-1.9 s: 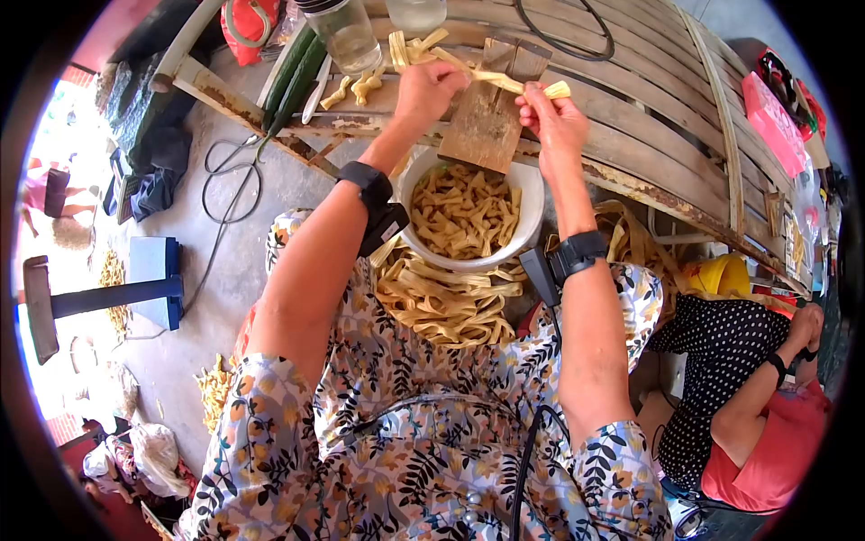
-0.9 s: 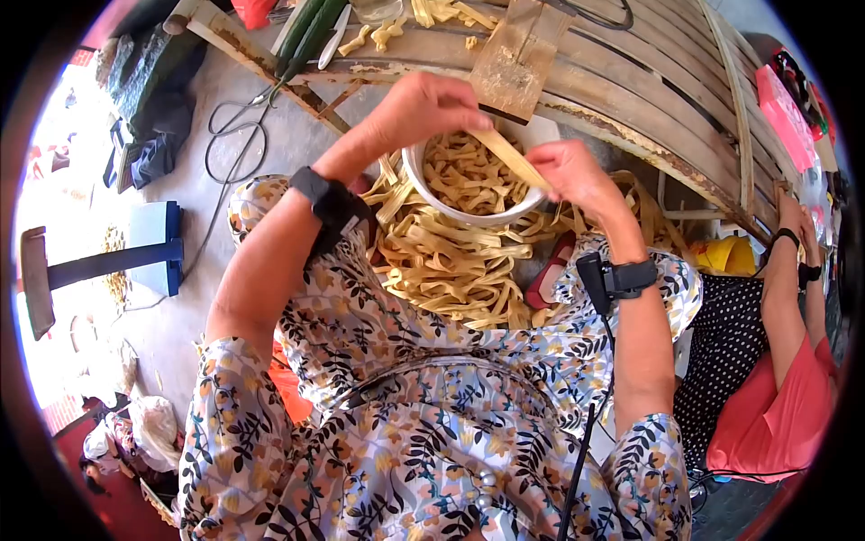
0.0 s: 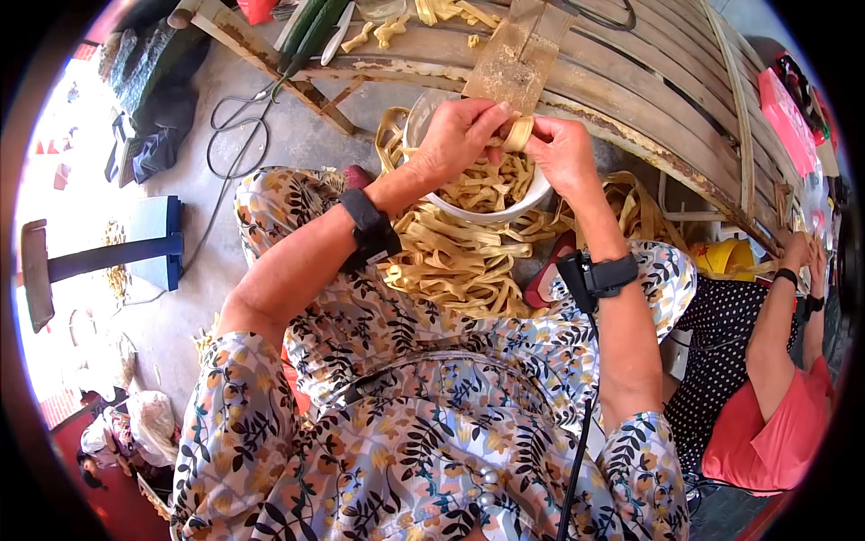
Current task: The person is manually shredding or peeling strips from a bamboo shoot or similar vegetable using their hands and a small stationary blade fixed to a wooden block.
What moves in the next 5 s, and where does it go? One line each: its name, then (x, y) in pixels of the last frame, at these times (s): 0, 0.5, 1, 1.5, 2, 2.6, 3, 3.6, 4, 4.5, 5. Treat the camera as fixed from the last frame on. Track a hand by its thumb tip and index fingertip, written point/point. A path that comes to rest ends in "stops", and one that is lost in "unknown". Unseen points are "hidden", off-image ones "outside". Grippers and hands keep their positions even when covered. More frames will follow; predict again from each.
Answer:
long yellow tofu skin strip: (516, 134) (527, 132) (532, 135) (519, 121) (528, 63) (528, 24) (478, 21) (522, 112) (536, 108) (505, 164) (509, 154)
left hand: (512, 120)/(510, 127) (516, 119)/(521, 135) (507, 138)/(509, 160) (494, 117)/(491, 139) (498, 58)/(496, 74) (498, 19)/(494, 26) (473, 24)/(471, 30) (510, 118)/(511, 117) (484, 113)/(486, 141) (499, 180)/(498, 180) (487, 147)/(500, 134)
right hand: (509, 132)/(509, 128) (550, 120)/(549, 118) (522, 139)/(518, 131) (552, 111)/(537, 116) (567, 63)/(558, 63) (566, 32)/(562, 33) (558, 58)/(556, 62) (537, 105)/(530, 103) (536, 121)/(531, 114) (507, 150)/(510, 147) (516, 141)/(509, 144)

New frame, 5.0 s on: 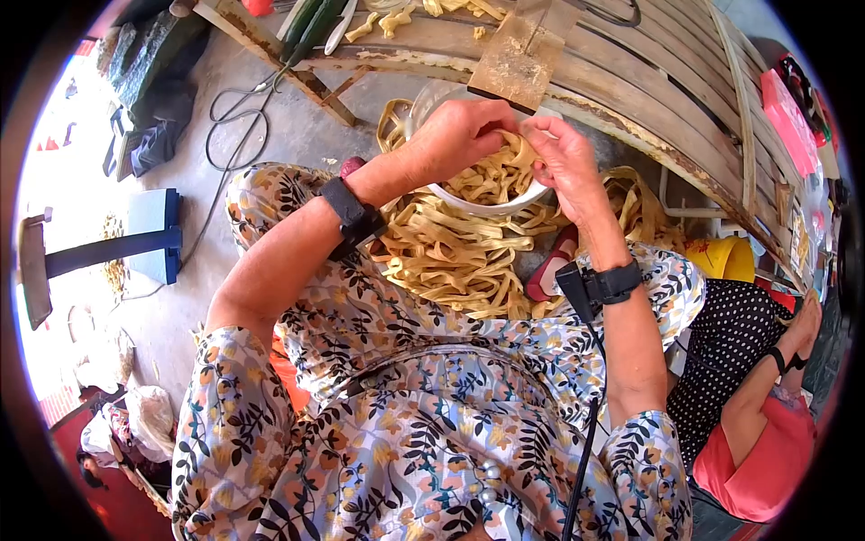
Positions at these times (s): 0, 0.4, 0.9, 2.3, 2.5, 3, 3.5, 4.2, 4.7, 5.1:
long yellow tofu skin strip: (516, 146) (516, 133) (512, 128) (483, 100) (476, 100) (488, 112) (482, 109) (509, 55) (527, 19) (534, 20)
left hand: (494, 139)/(507, 127) (501, 143)/(512, 124) (503, 140)/(494, 135) (470, 72)/(483, 81) (458, 69)/(468, 79) (486, 93)/(497, 113) (474, 88)/(474, 105) (488, 33)/(498, 48) (511, 7)/(513, 14) (519, 8)/(519, 13)
right hand: (523, 133)/(516, 137) (526, 139)/(520, 133) (527, 124)/(518, 127) (524, 132)/(506, 137) (511, 135)/(500, 136) (521, 134)/(507, 137) (515, 136)/(502, 138) (553, 67)/(545, 62) (564, 30)/(561, 25) (567, 29)/(565, 27)

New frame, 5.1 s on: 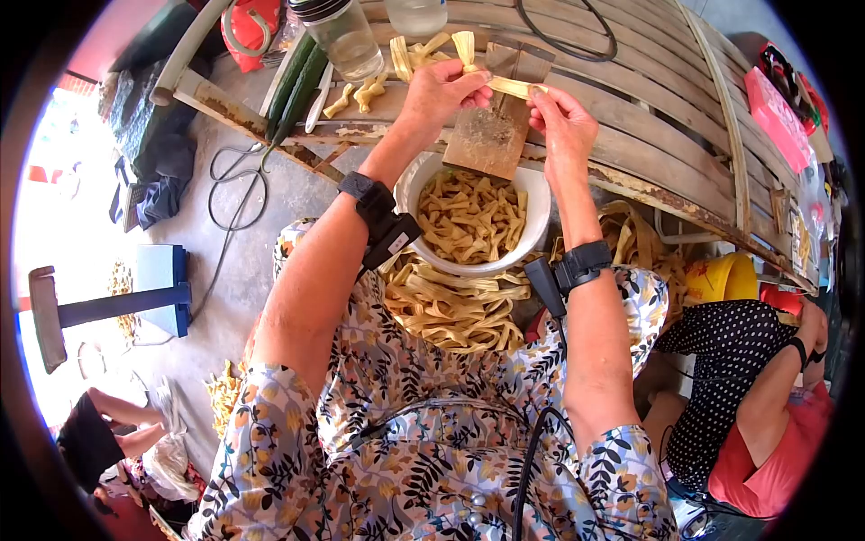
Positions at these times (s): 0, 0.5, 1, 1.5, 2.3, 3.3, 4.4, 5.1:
long yellow tofu skin strip: (503, 85) (501, 84) (464, 87) (442, 132) hidden hidden hidden hidden
long yellow tofu skin strip: hidden hidden hidden hidden hidden (438, 280) (503, 247) (541, 223)
short tofu skin piece: hidden hidden (524, 115) (549, 114) hidden hidden hidden hidden
left hand: (487, 76)/(489, 79) (484, 77)/(485, 84) (453, 76)/(468, 89) (430, 117)/(447, 130) (441, 239)/(440, 248) (451, 227)/(450, 232) (410, 215)/(416, 170) (292, 196)/(294, 161)
right hand: (536, 90)/(535, 86) (531, 89)/(530, 86) (538, 116)/(536, 109) (565, 120)/(559, 112) (562, 124)/(550, 112) (452, 293)/(450, 286) (531, 265)/(542, 277) (698, 239)/(687, 219)

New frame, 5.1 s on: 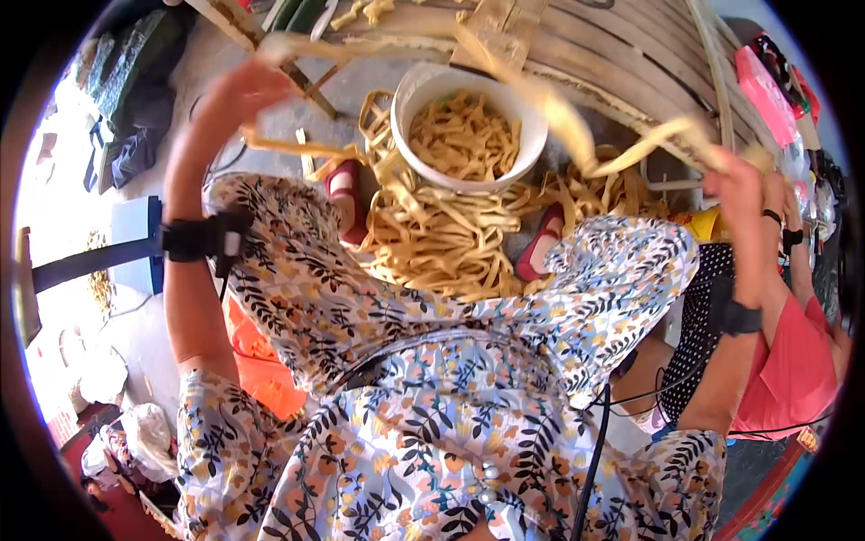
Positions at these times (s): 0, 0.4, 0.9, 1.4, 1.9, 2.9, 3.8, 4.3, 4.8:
long yellow tofu skin strip: (561, 119) (529, 138) (510, 76) (511, 152) (502, 108) (530, 77) (503, 73) outside outside
left hand: (279, 91)/(285, 57) (521, 92)/(526, 137) (486, 85)/(488, 85) (494, 132)/(496, 121) (499, 105)/(518, 123) (506, 72)/(512, 97) (486, 71)/(482, 95) outside/(479, 1) outside/(489, 1)
right hand: (709, 170)/(698, 148) (462, 165)/(457, 161) (476, 154)/(470, 138) (503, 153)/(499, 167) (490, 112)/(483, 96) (564, 68)/(559, 60) (524, 67)/(518, 64) outside (560, 2)/outside

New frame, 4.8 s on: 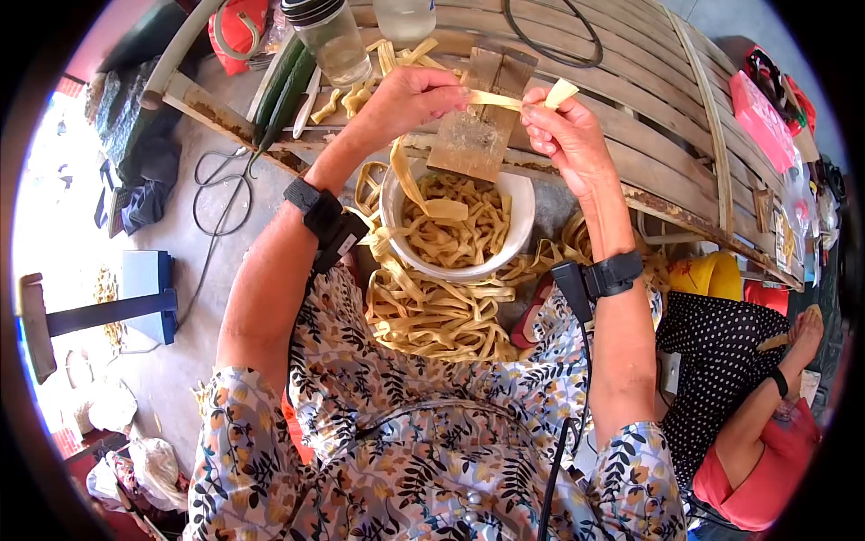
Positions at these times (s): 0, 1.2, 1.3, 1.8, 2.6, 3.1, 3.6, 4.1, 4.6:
long yellow tofu skin strip: (492, 100) (486, 81) (460, 84) (488, 151) (486, 197) (497, 184) (511, 181) (512, 184) (493, 158)
left hand: (465, 96)/(465, 107) (464, 77)/(460, 82) (458, 79)/(454, 84) (474, 156)/(478, 149) (485, 192)/(501, 219) (489, 173)/(489, 178) (494, 176)/(503, 190) (482, 187)/(485, 208) (466, 168)/(461, 178)
right hand: (531, 108)/(524, 99) (518, 89)/(515, 83) (519, 98)/(518, 92) (534, 145)/(532, 135) (476, 204)/(469, 181) (489, 187)/(493, 185) (547, 163)/(545, 150) (503, 191)/(497, 180) (536, 144)/(530, 145)

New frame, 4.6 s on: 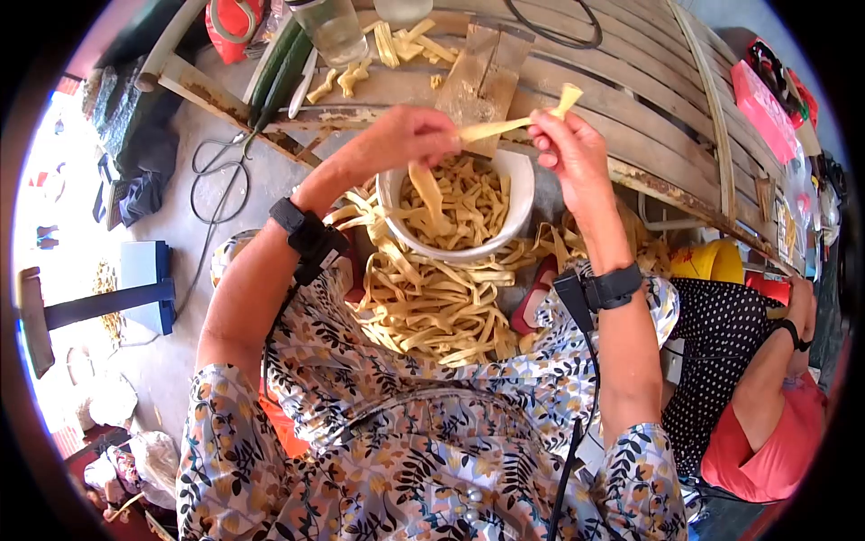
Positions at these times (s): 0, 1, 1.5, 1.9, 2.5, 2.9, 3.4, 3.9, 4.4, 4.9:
long yellow tofu skin strip: (489, 130) (457, 88) (473, 201) (483, 166) (496, 134) (492, 149) (514, 137) (514, 142) (512, 137) (485, 58)
left hand: (461, 139)/(457, 150) (435, 95)/(441, 94) (476, 161)/(467, 167) (492, 168)/(499, 199) (485, 118)/(493, 131) (496, 145)/(480, 141) (489, 139)/(500, 155) (488, 151)/(498, 172) (484, 144)/(495, 167) (451, 63)/(451, 78)
right hand: (535, 116)/(529, 117) (516, 134)/(519, 126) (486, 201)/(466, 206) (500, 148)/(481, 132) (498, 142)/(503, 133) (488, 155)/(493, 151) (547, 121)/(546, 124) (502, 143)/(500, 136) (541, 114)/(535, 128) (558, 60)/(547, 66)

